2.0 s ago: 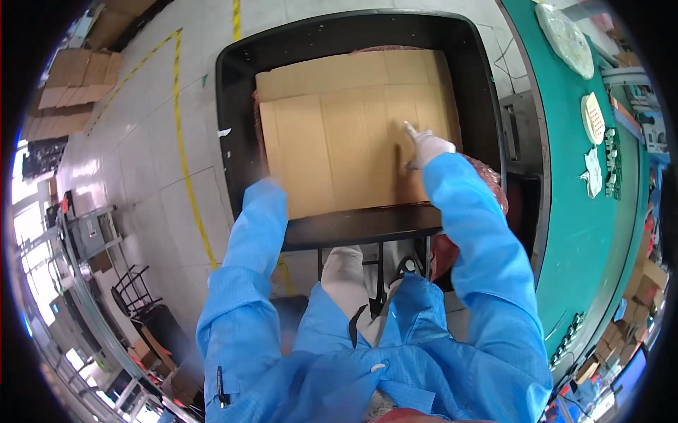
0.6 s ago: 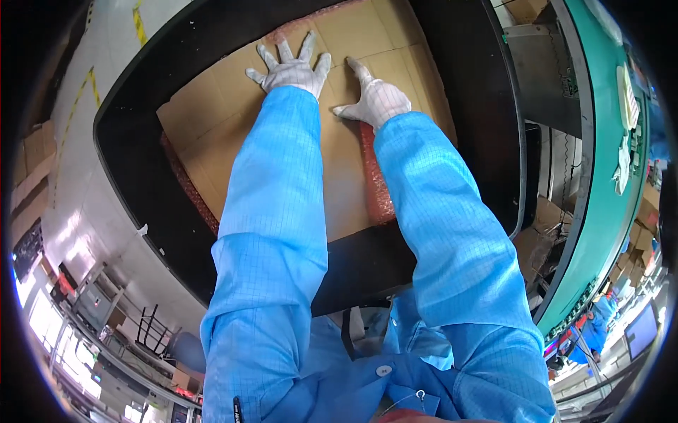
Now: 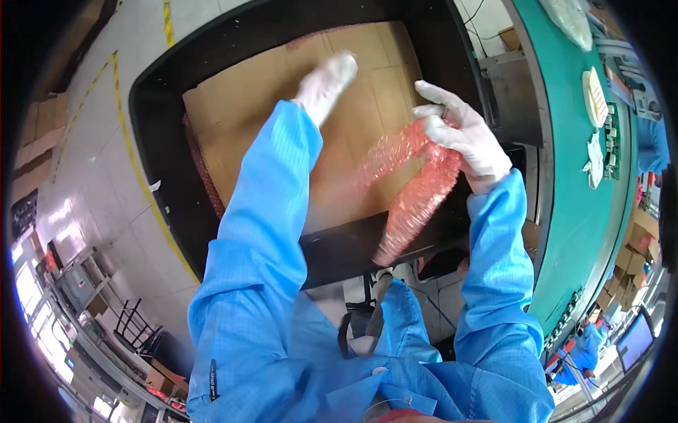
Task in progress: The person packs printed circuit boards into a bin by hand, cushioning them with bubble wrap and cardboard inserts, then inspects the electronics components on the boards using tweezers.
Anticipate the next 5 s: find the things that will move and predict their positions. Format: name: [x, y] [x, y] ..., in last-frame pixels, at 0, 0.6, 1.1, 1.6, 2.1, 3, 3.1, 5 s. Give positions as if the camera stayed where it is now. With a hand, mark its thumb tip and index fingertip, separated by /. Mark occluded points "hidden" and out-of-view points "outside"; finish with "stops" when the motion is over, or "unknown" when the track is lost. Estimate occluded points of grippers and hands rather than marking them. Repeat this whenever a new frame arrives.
narrow pink bubble wrap sheet: [418, 174] [386, 162] [341, 158] [394, 116] [400, 131] [413, 135] stops
wide pink bubble wrap sheet: hidden hidden hidden hidden hidden [449, 244] [450, 268] [485, 310]
left hand: [356, 72]/[339, 56] [285, 74]/[258, 49] [254, 64]/[260, 36] [388, 99]/[382, 62] [398, 113]/[401, 77] [453, 283]/[456, 256] [458, 288]/[457, 249] [464, 293]/[479, 231]
right hand: [431, 133]/[423, 88] [467, 199]/[469, 154] [395, 158]/[404, 152] [424, 161]/[435, 160] [442, 274]/[457, 263] [469, 271]/[466, 268] [491, 281]/[489, 276] [502, 323]/[484, 304]

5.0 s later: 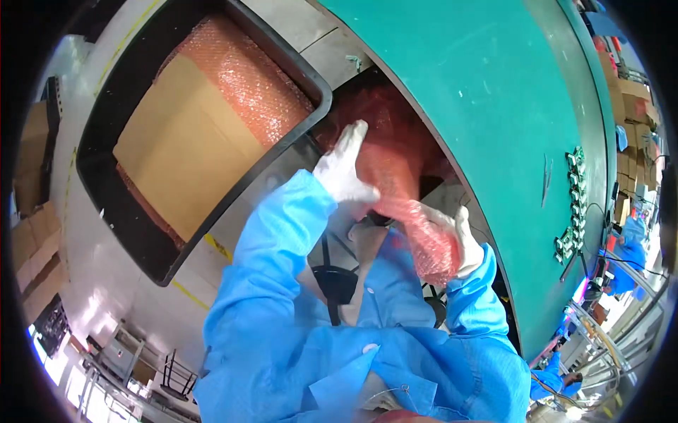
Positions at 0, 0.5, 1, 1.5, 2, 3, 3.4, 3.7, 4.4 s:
wide pink bubble wrap sheet: [408, 211] [263, 183] [159, 169] [167, 154] [163, 145] [163, 145] [174, 136] [195, 104] [195, 104]
left hand: [383, 205]/[363, 127] [191, 234]/[190, 213] [103, 166]/[91, 153] [187, 168]/[174, 154] [173, 169]/[159, 157] [162, 157]/[145, 147] [180, 146]/[164, 132] [163, 141]/[148, 128] [227, 160]/[218, 162]
right hand: [450, 223]/[419, 208] [345, 85]/[338, 63] [197, 50]/[204, 42] [179, 130]/[166, 98] [226, 186]/[209, 159] [239, 176]/[222, 158] [228, 143]/[220, 111] [293, 175]/[291, 161] [316, 230]/[319, 225]

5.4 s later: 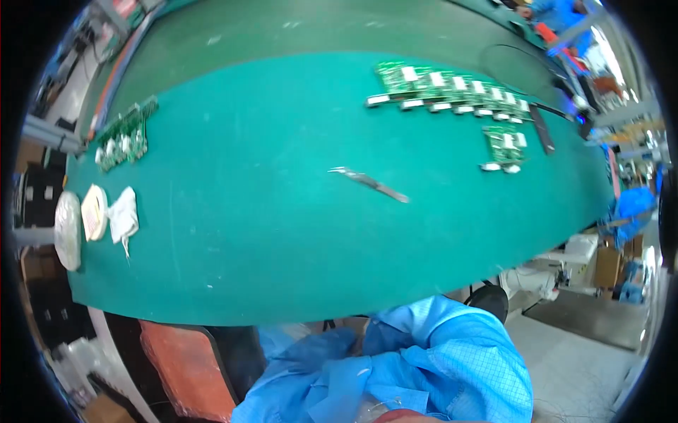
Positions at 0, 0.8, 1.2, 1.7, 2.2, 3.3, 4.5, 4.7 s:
green L-shaped circuit board: [496, 148] [468, 115] [488, 125] [325, 179] [322, 222] [341, 219] [338, 209] [301, 197]
left hand: [345, 324]/[342, 324] [344, 310]/[343, 296] [340, 282]/[329, 264] [329, 231]/[308, 186] [320, 237]/[312, 209] [345, 273]/[324, 219] [334, 284]/[315, 225] [207, 306]/[201, 205]
right hand: [349, 291]/[347, 279] [489, 150]/[487, 139] [482, 159]/[489, 137] [407, 208]/[393, 185] [385, 251]/[384, 216] [354, 230]/[353, 207] [393, 246]/[363, 209] [351, 258]/[343, 239]

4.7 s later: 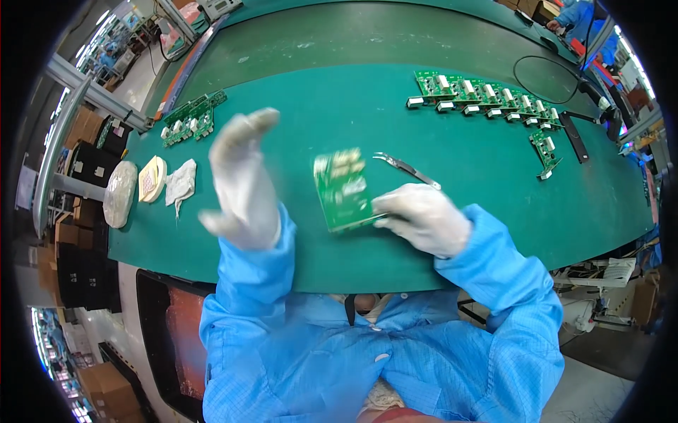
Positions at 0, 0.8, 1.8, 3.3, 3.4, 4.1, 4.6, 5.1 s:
green L-shaped circuit board: [347, 192] [385, 195] [371, 174] [353, 179] [355, 178] [355, 171] [363, 178] [372, 189]
left hand: [244, 214]/[260, 140] [360, 211]/[340, 166] [365, 226]/[313, 129] [374, 227]/[299, 128] [375, 223]/[299, 127] [375, 224]/[307, 126] [362, 218]/[305, 135] [370, 249]/[331, 136]
right hand: [383, 232]/[376, 211] [414, 204]/[411, 188] [413, 203]/[419, 181] [406, 178]/[396, 180] [406, 178]/[397, 175] [404, 180]/[399, 167] [403, 181]/[403, 153] [462, 172]/[446, 144]

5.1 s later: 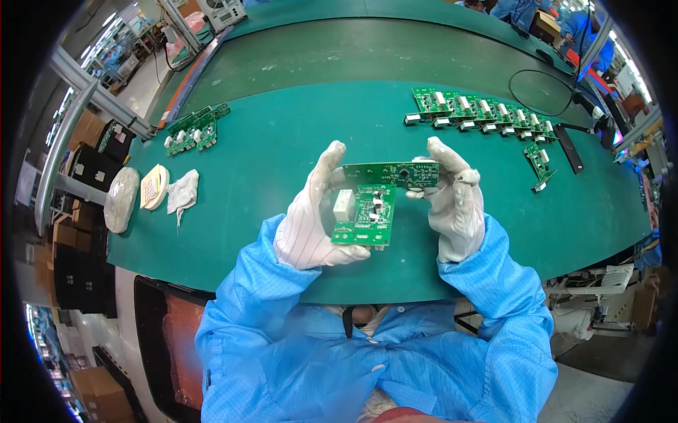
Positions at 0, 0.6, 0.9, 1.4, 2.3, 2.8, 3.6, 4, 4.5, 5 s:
green L-shaped circuit board: [371, 201] [361, 191] [364, 200] [377, 210] [375, 213] [301, 206] [257, 209] stops
green L-shaped circuit board: [539, 166] [539, 166] [539, 166] [539, 166] [539, 166] [539, 166] [381, 189] [382, 226] [384, 217] [388, 207]
left hand: [368, 257]/[333, 150] [357, 229]/[337, 146] [373, 252]/[327, 148] [382, 258]/[343, 162] [381, 253]/[349, 158] [314, 242]/[267, 168] [366, 209]/[354, 182] [367, 205]/[364, 201] [363, 215]/[364, 195] [372, 222]/[361, 181]
right hand: [456, 184]/[442, 158] [462, 184]/[431, 155] [461, 182]/[423, 155] [479, 184]/[439, 160] [463, 181]/[431, 156] [438, 184]/[443, 160] [436, 176]/[417, 160] [447, 204]/[421, 196] [432, 237]/[426, 197] [445, 201]/[427, 185]

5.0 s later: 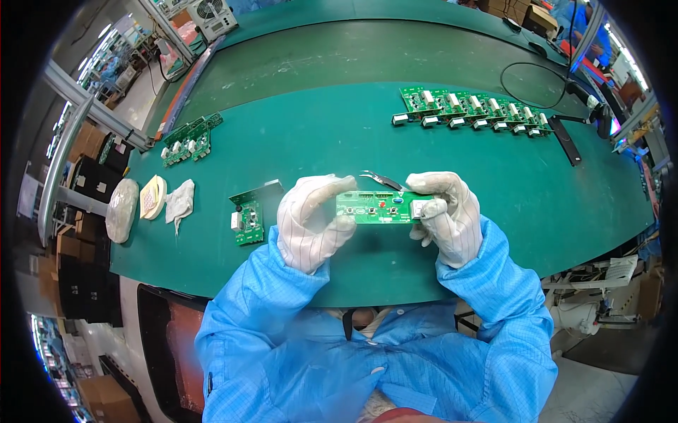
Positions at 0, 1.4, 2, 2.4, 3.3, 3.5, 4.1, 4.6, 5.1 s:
green L-shaped circuit board: [379, 208] [355, 191] [360, 198] [359, 183] [371, 207] [362, 196] [365, 198] [368, 198] [384, 217]
left hand: [357, 225]/[347, 184] [372, 247]/[295, 139] [372, 253]/[306, 149] [370, 250]/[312, 134] [380, 267]/[331, 154] [379, 215]/[342, 158] [374, 235]/[341, 158] [368, 233]/[354, 166] [390, 251]/[363, 171]
right hand: [429, 200]/[414, 185] [407, 220]/[404, 191] [416, 203]/[398, 205] [411, 192]/[400, 185] [441, 176]/[420, 153] [460, 170]/[420, 152] [482, 169]/[419, 155] [478, 168]/[421, 160] [484, 173]/[424, 159]

